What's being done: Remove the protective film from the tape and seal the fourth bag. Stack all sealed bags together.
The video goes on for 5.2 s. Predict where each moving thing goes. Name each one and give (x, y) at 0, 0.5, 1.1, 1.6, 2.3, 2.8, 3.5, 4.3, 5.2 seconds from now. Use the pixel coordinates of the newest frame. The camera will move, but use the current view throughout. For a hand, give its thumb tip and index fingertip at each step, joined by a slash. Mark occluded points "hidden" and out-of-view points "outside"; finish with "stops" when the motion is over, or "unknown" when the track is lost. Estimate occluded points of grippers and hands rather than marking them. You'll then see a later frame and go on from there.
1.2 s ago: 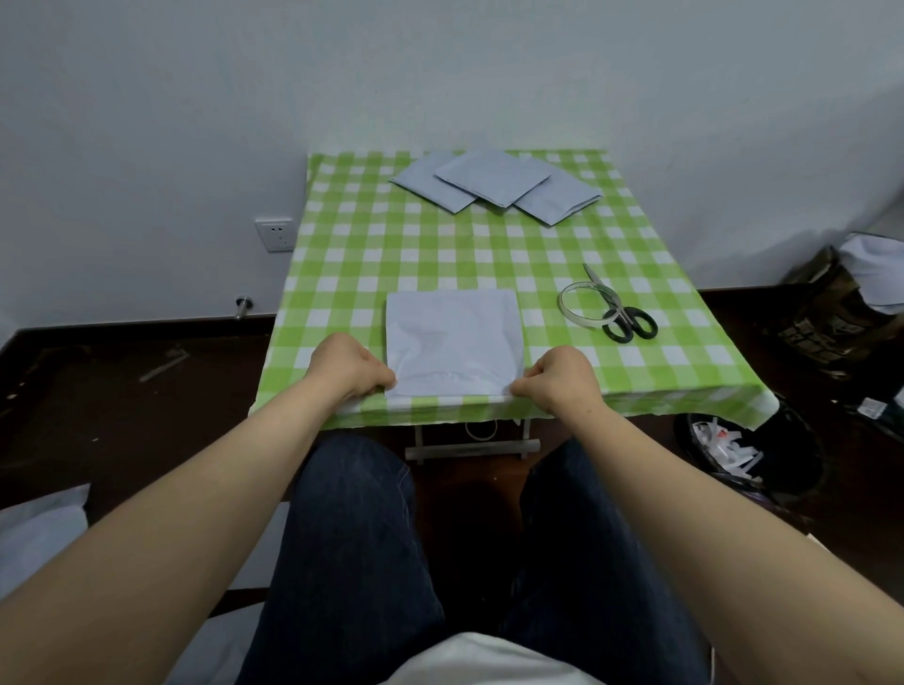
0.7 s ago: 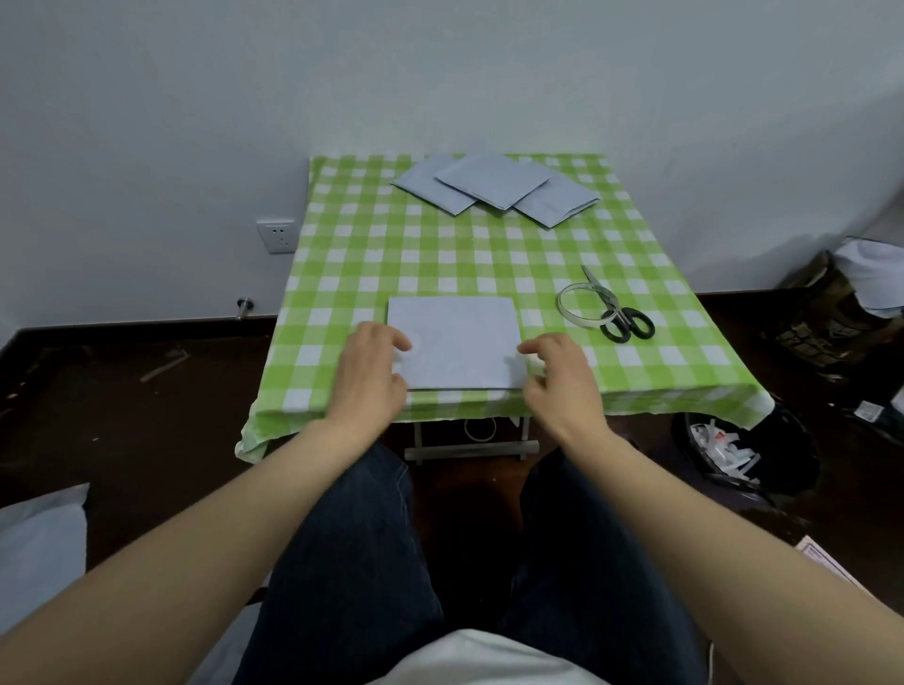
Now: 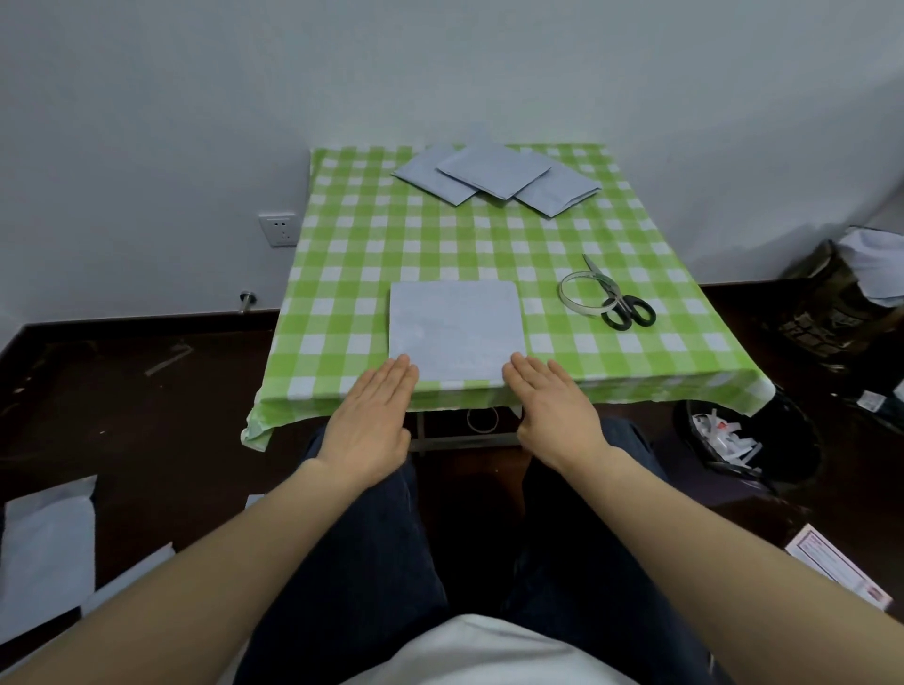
white mailer bag: (456, 329) (457, 330) (456, 329) (456, 329) (458, 327) (456, 329) (444, 325) (474, 216) (489, 181)
left hand: (407, 414)/(413, 350) (397, 411)/(413, 350) (401, 421)/(426, 362) (400, 437)/(410, 385) (437, 412)/(444, 345) (384, 441)/(395, 379) (415, 337)/(401, 331) (426, 202)/(431, 202) (443, 169)/(430, 168)
right hand: (523, 409)/(505, 348) (522, 411)/(507, 350) (505, 417)/(484, 355) (526, 393)/(520, 345) (480, 406)/(463, 347) (524, 402)/(505, 351) (481, 342)/(500, 343) (510, 211)/(515, 201) (503, 165)/(531, 160)

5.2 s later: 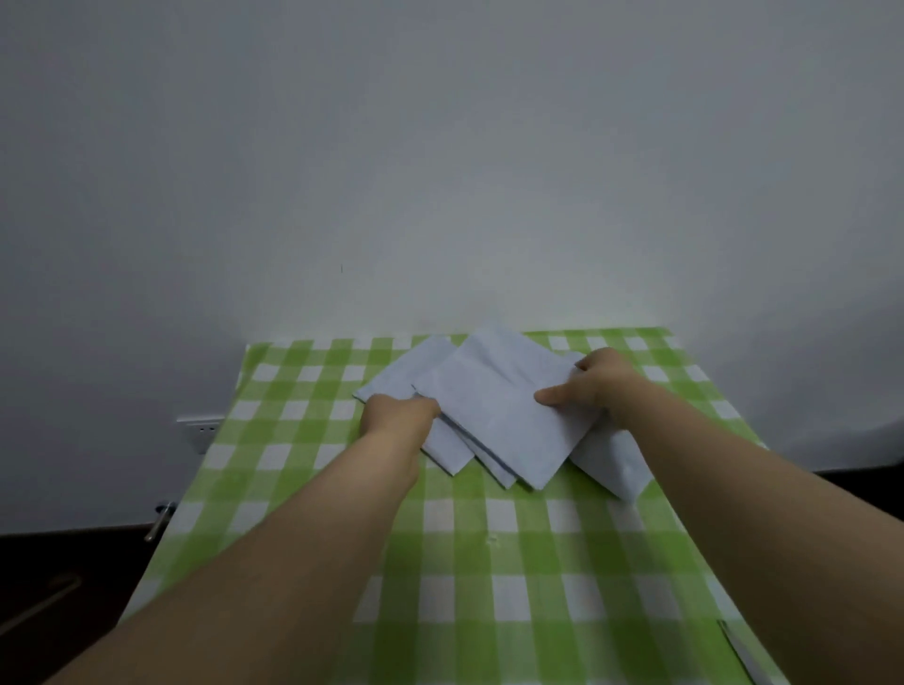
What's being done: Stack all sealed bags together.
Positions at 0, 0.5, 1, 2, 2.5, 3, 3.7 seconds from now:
white mailer bag: (508, 403) (425, 379) (422, 371) (499, 418) (488, 425) stops
white mailer bag: (497, 468) (433, 444) (451, 424) (502, 429) (486, 435) stops
white mailer bag: (407, 381) (466, 442) (450, 447) (492, 461) stops
white mailer bag: (616, 452) (616, 452) (593, 427) (472, 363) (477, 369) stops
black-handled scissors: (749, 661) (749, 661) (749, 661) (749, 661) (749, 661) outside (658, 421)
thin tape roll: outside outside outside outside outside outside (598, 408)
left hand: (432, 407)/(412, 401) (419, 390)/(405, 386) (409, 398)/(386, 392) (435, 368)/(426, 378) outside outside (593, 428)/(609, 446)
right hand: (532, 393)/(573, 372) (470, 362)/(490, 368) (574, 422)/(608, 393) (582, 364)/(571, 371) outside outside (692, 456)/(730, 462)

